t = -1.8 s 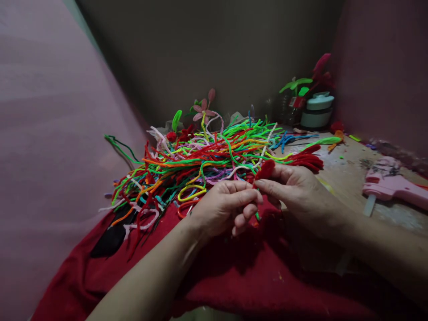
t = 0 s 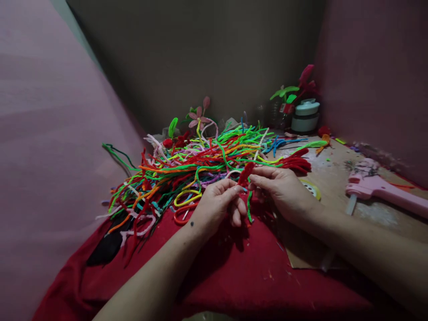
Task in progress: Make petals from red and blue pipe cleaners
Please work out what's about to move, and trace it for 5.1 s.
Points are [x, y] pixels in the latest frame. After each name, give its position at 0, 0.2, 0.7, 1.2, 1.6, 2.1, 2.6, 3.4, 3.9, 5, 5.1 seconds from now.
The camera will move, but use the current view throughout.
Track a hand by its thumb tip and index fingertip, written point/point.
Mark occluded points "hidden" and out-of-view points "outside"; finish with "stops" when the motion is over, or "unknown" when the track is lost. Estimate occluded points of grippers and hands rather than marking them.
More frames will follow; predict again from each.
red pipe cleaner petal with green stem: [246, 177] [247, 175] [240, 166] [285, 149] hidden hidden hidden hidden hidden hidden hidden
bunch of multicolored pipe cleaners: [209, 160] [209, 160] [209, 160] [209, 160] [209, 160] [209, 160] [209, 160] [209, 160] [209, 160] [173, 174] [169, 175]
left hand: [305, 185]/[303, 192] [306, 188]/[306, 196] [301, 179]/[301, 183] [345, 152]/[342, 155] [328, 167]/[330, 170] [309, 186]/[314, 189] [258, 157]/[263, 161] [246, 162]/[249, 157] [229, 159]/[234, 157] [233, 157]/[239, 156] [225, 154]/[232, 153]
right hand: [309, 174]/[310, 180] [309, 178]/[314, 186] [302, 184]/[310, 199] [296, 223]/[302, 232] [297, 223]/[314, 232] [284, 241]/[306, 253] [290, 223]/[311, 237] [289, 224]/[307, 239] [291, 225]/[308, 240] [263, 160]/[263, 162] [265, 157]/[263, 158]

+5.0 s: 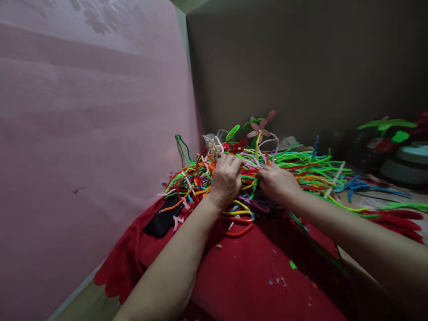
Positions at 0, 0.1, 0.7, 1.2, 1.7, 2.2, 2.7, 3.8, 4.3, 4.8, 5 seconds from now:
bunch of multicolored pipe cleaners: [257, 169] [257, 170] [259, 168] [263, 162] [264, 160] [265, 161] hidden [270, 161] [273, 158] [269, 160] [268, 161]
left hand: [299, 166]/[305, 166] [298, 162]/[305, 163] [292, 172]/[305, 163] [297, 164]/[299, 155] [304, 164]/[306, 164] [315, 175]/[320, 171] [312, 171]/[314, 168] [325, 180]/[326, 180] [325, 183]/[327, 172] [329, 182]/[333, 182] [328, 184]/[331, 183]
right hand: [324, 177]/[321, 177] [326, 173]/[321, 173] [324, 177]/[326, 173] [330, 168]/[329, 169] stops

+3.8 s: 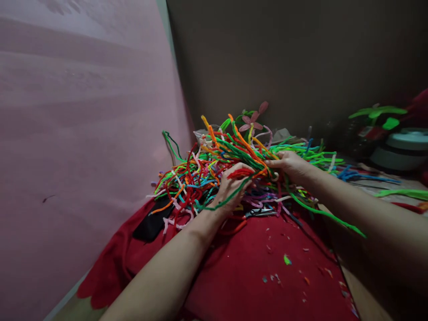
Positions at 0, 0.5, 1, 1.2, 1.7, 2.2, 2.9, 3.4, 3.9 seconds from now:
red pipe cleaner: [241, 173] [244, 173] [249, 169] [251, 173] [251, 172] [182, 134] [284, 180] [299, 174] [309, 168]
bunch of multicolored pipe cleaners: [259, 158] [262, 154] [259, 157] [258, 158] [259, 154] [253, 156] [266, 148] stops
left hand: [316, 176]/[317, 175] [317, 178]/[318, 167] [321, 177]/[325, 177] [319, 179]/[323, 178] [318, 173]/[319, 174] [237, 129]/[237, 136] [353, 191]/[353, 192] [358, 197]/[355, 196] [362, 196]/[355, 187]
right hand: [324, 162]/[323, 158] [324, 159]/[324, 155] [323, 166]/[320, 161] [323, 166]/[319, 162] [325, 160]/[320, 157] [325, 162]/[321, 162] [392, 186]/[394, 185] [398, 187]/[384, 182] [406, 189]/[394, 184]

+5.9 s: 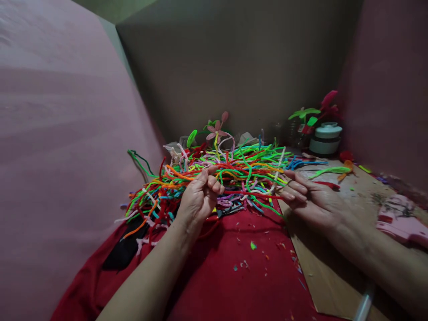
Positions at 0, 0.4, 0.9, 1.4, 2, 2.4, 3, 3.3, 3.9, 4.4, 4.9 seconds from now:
red pipe cleaner: [246, 193] [249, 196] [251, 198] [247, 190] [238, 176] [252, 198] [254, 195] [256, 196] [253, 202] [247, 208] [248, 207]
left hand: [267, 168]/[275, 166] [266, 168]/[276, 170] [267, 167]/[275, 175] [258, 165]/[265, 170] [245, 163]/[250, 165] [278, 176]/[283, 176] [315, 200]/[318, 189] [318, 201]/[318, 204] [321, 203]/[325, 208] [301, 186]/[307, 192] [295, 182]/[300, 186]
right hand: [356, 174]/[354, 171] [360, 173]/[360, 170] [362, 170]/[363, 171] [366, 166]/[362, 162] [348, 185]/[327, 178] [340, 185]/[336, 183] [339, 189]/[336, 187] [333, 193]/[327, 196] [319, 216]/[325, 228] [317, 231]/[326, 243] [320, 222]/[322, 230]

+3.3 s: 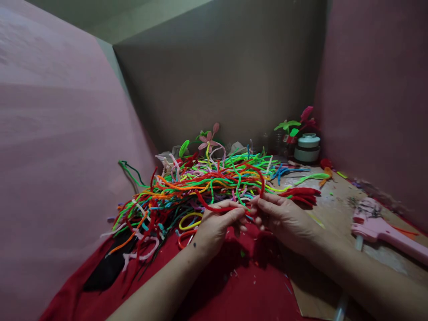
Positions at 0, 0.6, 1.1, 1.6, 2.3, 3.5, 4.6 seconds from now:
red pipe cleaner: [246, 206] [243, 212] [237, 219] [238, 217] [241, 214] [240, 200] [242, 209]
left hand: [305, 208]/[306, 212] [308, 210]/[312, 215] [289, 195]/[295, 201] [283, 191]/[288, 195] [281, 190]/[287, 192] [307, 211]/[308, 216] [304, 206]/[297, 215]
right hand: [318, 200]/[314, 203] [307, 224]/[313, 236] [305, 239]/[313, 250] [307, 229]/[309, 237] [306, 234]/[306, 240] [307, 229]/[306, 233] [304, 222]/[306, 232]

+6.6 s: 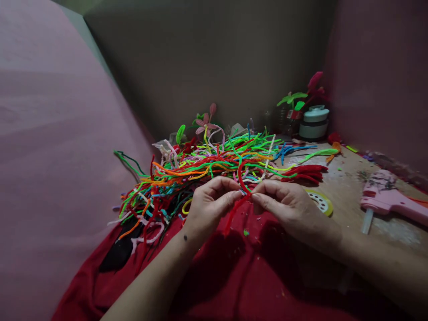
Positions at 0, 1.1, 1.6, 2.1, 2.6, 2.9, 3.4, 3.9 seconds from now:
red pipe cleaner: [245, 193] [240, 194] [244, 202] [247, 201] [245, 201] [247, 200] [246, 201] [244, 204]
left hand: [304, 194]/[302, 193] [302, 195]/[301, 206] [309, 207]/[303, 219] [304, 195]/[302, 206] [301, 189]/[300, 197] [304, 191]/[305, 193] [305, 189]/[305, 199] [303, 188]/[300, 199]
right hand: [315, 197]/[317, 208] [316, 198]/[317, 206] [311, 201]/[303, 202] [309, 203]/[310, 209] [305, 202]/[304, 216] [304, 207]/[311, 217] [300, 210]/[300, 220] [300, 214]/[300, 219]

